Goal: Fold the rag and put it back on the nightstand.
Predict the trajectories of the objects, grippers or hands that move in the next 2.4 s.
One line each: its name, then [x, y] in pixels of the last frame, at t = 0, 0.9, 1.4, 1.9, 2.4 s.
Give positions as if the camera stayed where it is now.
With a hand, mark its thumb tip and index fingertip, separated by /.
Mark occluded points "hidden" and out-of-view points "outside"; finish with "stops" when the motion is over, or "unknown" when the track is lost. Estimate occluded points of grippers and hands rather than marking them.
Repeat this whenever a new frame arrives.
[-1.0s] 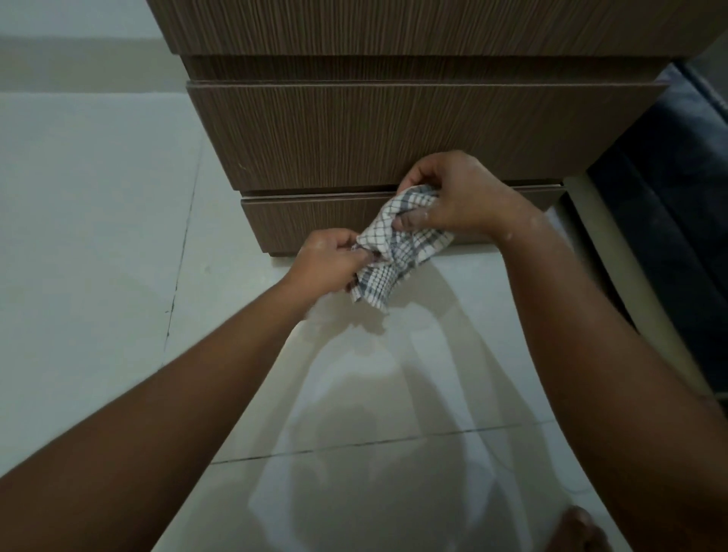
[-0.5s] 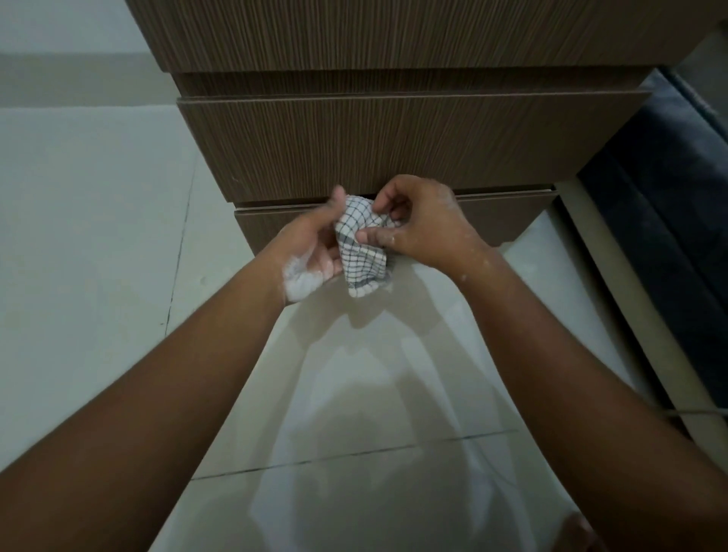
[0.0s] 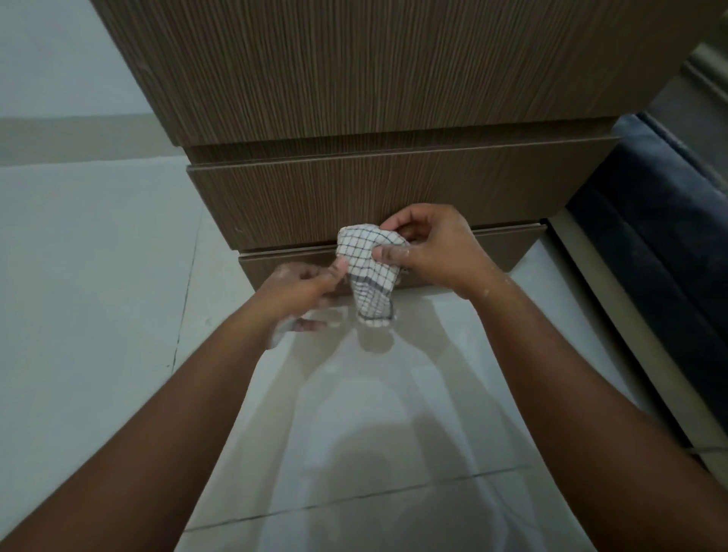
white checkered rag: [370, 266] [381, 272] [590, 100] outside outside
left hand: [345, 265]/[343, 282] [366, 261]/[377, 271] [558, 81]/[542, 119] outside outside
right hand: [378, 256]/[383, 235] [390, 268]/[397, 261] [652, 66]/[625, 102] outside outside

